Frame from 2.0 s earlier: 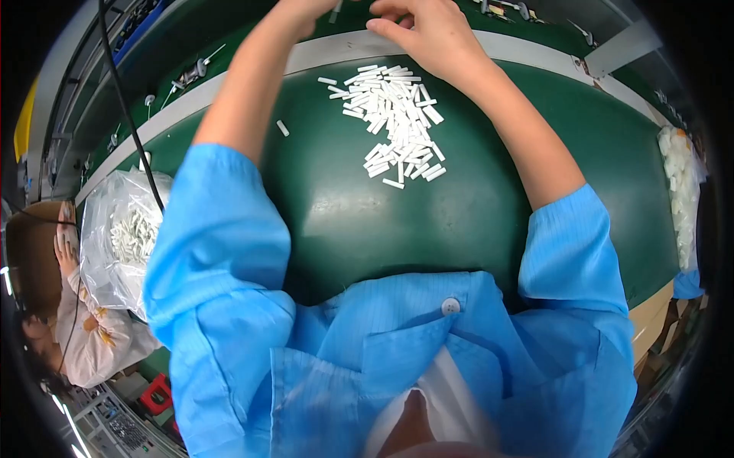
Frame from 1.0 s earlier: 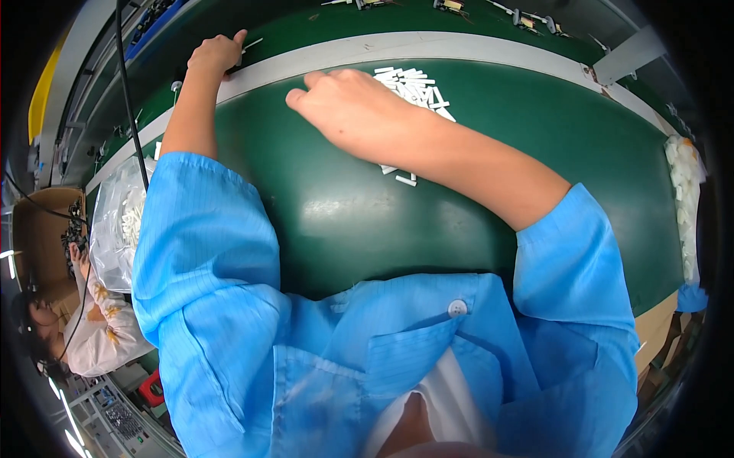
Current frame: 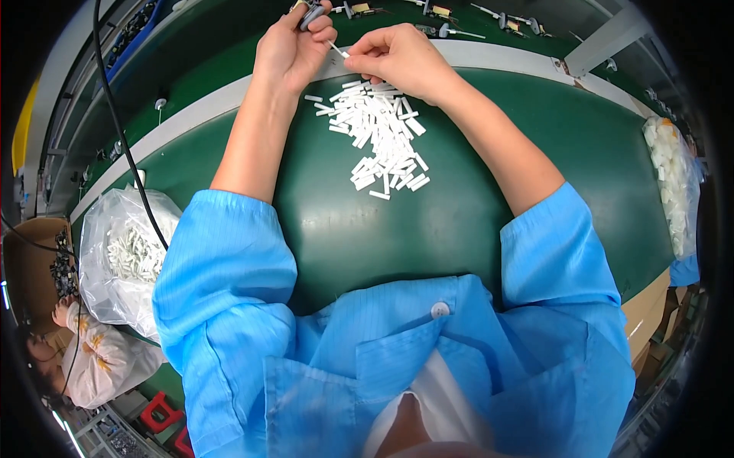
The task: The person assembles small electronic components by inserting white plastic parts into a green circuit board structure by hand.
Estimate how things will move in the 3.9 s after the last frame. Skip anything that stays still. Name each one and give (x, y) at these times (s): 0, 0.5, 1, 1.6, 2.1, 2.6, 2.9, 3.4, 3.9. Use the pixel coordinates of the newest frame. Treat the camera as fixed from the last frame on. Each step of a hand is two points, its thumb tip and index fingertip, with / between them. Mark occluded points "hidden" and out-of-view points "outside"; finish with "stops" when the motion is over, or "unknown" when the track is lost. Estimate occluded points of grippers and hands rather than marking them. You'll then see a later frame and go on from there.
small motor with gray disc and shaft: (310, 14) (312, 14) (321, 18) (339, 7) (350, 15) hidden hidden hidden hidden
small motor with gray disc and shaft: (434, 31) (434, 31) (434, 31) (434, 31) (484, 40) (408, 12) (303, 38) (298, 39) (292, 30)
white plastic sleeve: (345, 55) (353, 55) (342, 30) (329, 32) (336, 19) hidden hidden hidden hidden
white plastic sleeve: hidden hidden hidden hidden hidden hidden hidden (350, 60) (331, 65)
left hand: (296, 4)/(311, 5) (299, 2)/(313, 4) (311, 18)/(342, 10) outside (486, 12)/(452, 2) outside (299, 17)/(311, 14) (294, 5)/(308, 1) (281, 4)/(296, 5)
right hand: (348, 64)/(354, 63) (354, 63)/(360, 64) (352, 37)/(355, 33) (369, 41)/(372, 27) (397, 73)/(394, 64) (392, 93)/(380, 83) (397, 90)/(388, 81) (349, 67)/(347, 70) (335, 74)/(338, 73)

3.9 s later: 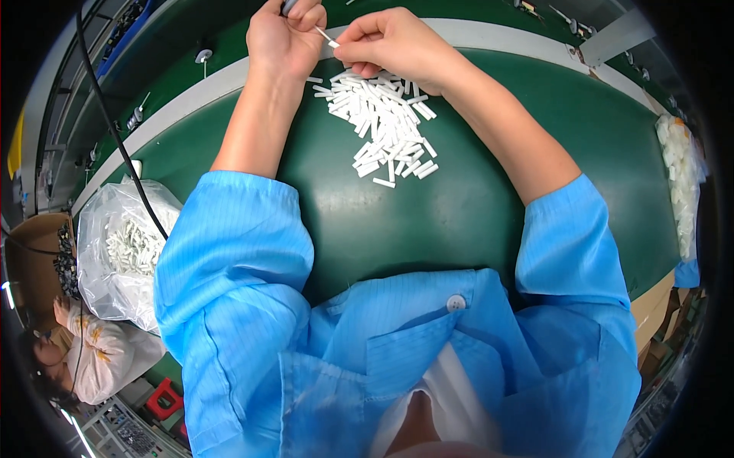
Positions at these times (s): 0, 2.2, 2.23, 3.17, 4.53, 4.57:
small motor with gray disc and shaft: (203, 55) (301, 7) (301, 5) (333, 5) (345, 10) (345, 10)
white plastic sleeve: hidden (346, 41) (345, 42) (355, 3) (328, 8) (327, 9)
right hand: (339, 53)/(341, 53) (343, 49)/(351, 51) (343, 49)/(351, 51) (362, 12)/(364, 15) (382, 65)/(378, 63) (381, 65)/(377, 62)

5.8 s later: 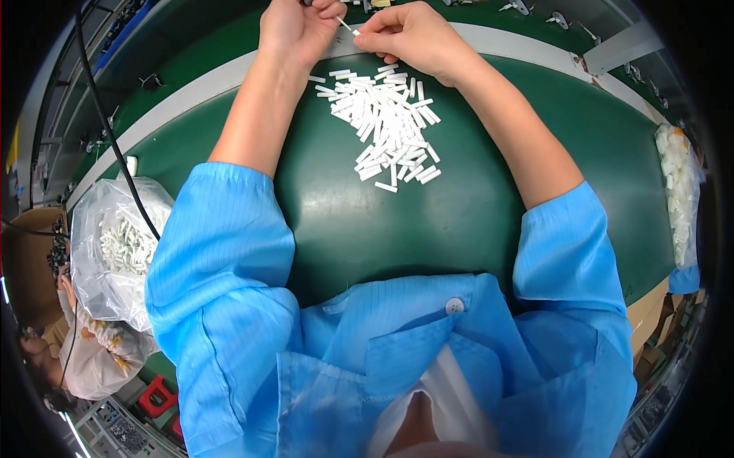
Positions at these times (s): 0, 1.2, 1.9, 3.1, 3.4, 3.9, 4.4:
small motor with gray disc and shaft: (307, 2) hidden outside hidden hidden hidden hidden
small motor with gray disc and shaft: (150, 81) (150, 81) (173, 62) outside (359, 1) outside outside
small motor with gray disc and shaft: hidden hidden (119, 107) (119, 107) (119, 107) (119, 107) (183, 46)
white plastic sleeve: hidden (381, 71) (377, 66) (360, 6) (367, 13) outside outside
left hand: outside outside (174, 69)/(182, 48) outside outside outside (147, 68)/(132, 83)
right hand: (361, 41)/(365, 45) (402, 62)/(388, 55) (393, 58)/(383, 55) (368, 13)/(369, 11) (377, 23)/(382, 17) (400, 71)/(391, 64) (393, 71)/(383, 68)

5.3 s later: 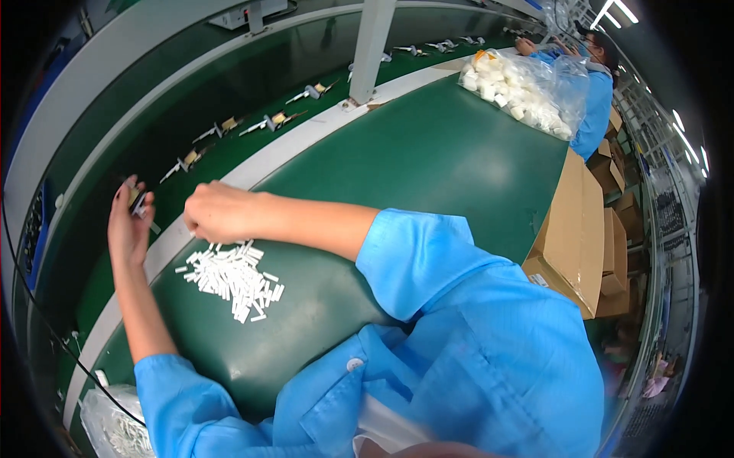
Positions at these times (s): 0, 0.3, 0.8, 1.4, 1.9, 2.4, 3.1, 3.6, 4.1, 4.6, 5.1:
small motor with gray disc and shaft: (140, 204) (138, 224) (120, 272) (122, 291) (129, 291) (157, 206) (223, 162) stops
small motor with gray disc and shaft: hidden hidden (81, 338) (81, 338) (81, 338) (81, 338) (100, 245) (127, 242) (139, 240) (157, 204) (172, 193)
white plastic sleeve: hidden (192, 201) (189, 197) (188, 178) (190, 183) (189, 176) (188, 167) (188, 167) hidden hidden hidden
white plastic sleeve: hidden hidden hidden hidden hidden hidden (202, 213) (199, 194) (193, 171) (192, 155) (197, 154)
left hand: (125, 183)/(135, 176) (149, 179)/(155, 169) (148, 182)/(153, 174) (161, 183)/(174, 168) (160, 188)/(170, 175) (196, 149)/(194, 148) (101, 207)/(104, 212) (147, 169)/(152, 164) (168, 179)/(175, 164) (171, 141)/(184, 138) (185, 157)/(185, 157)
right hand: (206, 226)/(208, 223) (191, 216)/(195, 214) (187, 211)/(191, 210) (188, 187)/(190, 194) (192, 198)/(188, 190) (230, 231)/(217, 233) (204, 223)/(200, 215) (194, 210)/(199, 208) (193, 180)/(195, 176) (194, 174)/(194, 157) (323, 57)/(342, 47)

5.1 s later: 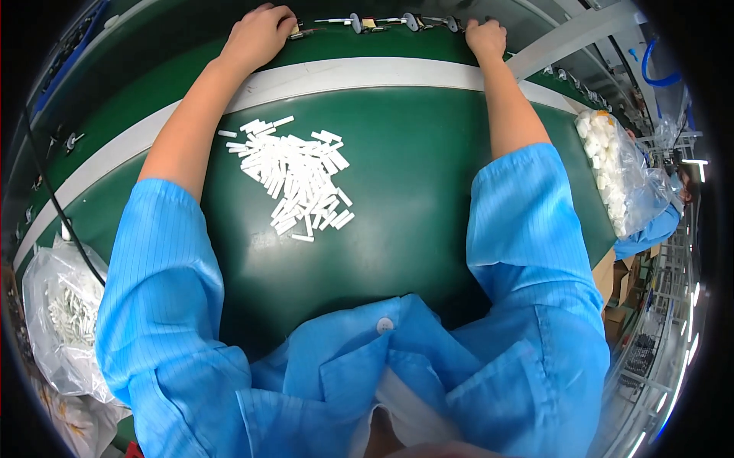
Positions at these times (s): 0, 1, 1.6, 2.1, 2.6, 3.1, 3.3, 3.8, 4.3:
small motor with gray disc and shaft: (292, 31) (357, 36) (357, 36) (357, 36) (357, 36) (357, 36) (357, 36) (357, 36) hidden
small motor with gray disc and shaft: (71, 142) hidden (145, 61) (240, 44) (228, 41) (253, 40) (256, 46) (261, 19) (358, 17)
white plastic sleeve: hidden hidden hidden (282, 65) (276, 72) (282, 39) (281, 42) hidden hidden
left hand: (291, 21)/(289, 22) (91, 107)/(77, 118) (153, 58)/(147, 56) (241, 13)/(250, 13) (230, 16)/(238, 16) (251, 25)/(272, 19) (254, 27)/(280, 20) (281, 1)/(271, 1) (145, 51)/(140, 50)
right hand: (468, 17)/(488, 19) (326, 131)/(303, 98) (235, 134)/(234, 129) (283, 73)/(287, 67) (276, 80)/(282, 77) (289, 49)/(292, 47) (291, 52)/(291, 43) (286, 91)/(283, 82) (284, 106)/(279, 98)

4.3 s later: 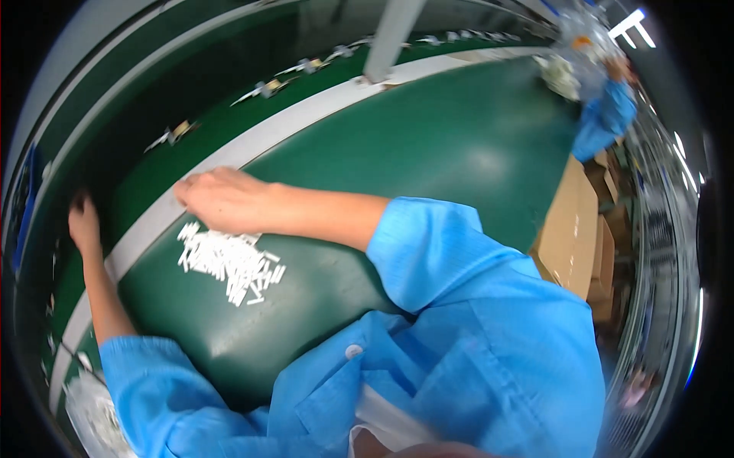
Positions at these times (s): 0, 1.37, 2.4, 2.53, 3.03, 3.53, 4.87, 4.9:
small motor with gray disc and shaft: hidden (63, 239) (63, 239) (63, 239) (63, 239) (63, 239) (101, 184) (111, 173)
white plastic sleeve: hidden (217, 184) (269, 190) (269, 197) (237, 153) (237, 152) (195, 185) (200, 180)
left hand: (88, 187)/(83, 185) (190, 202)/(196, 190) (144, 225)/(148, 214) (147, 222)/(151, 212) (161, 207)/(169, 194) (173, 204)/(181, 195) (95, 181)/(90, 187) (106, 174)/(100, 177)
right hand: (201, 205)/(195, 199) (218, 186)/(215, 181) (270, 202)/(261, 193) (273, 203)/(263, 195) (238, 160)/(234, 156) (240, 156)/(236, 152) (196, 192)/(199, 189) (199, 190)/(203, 186)

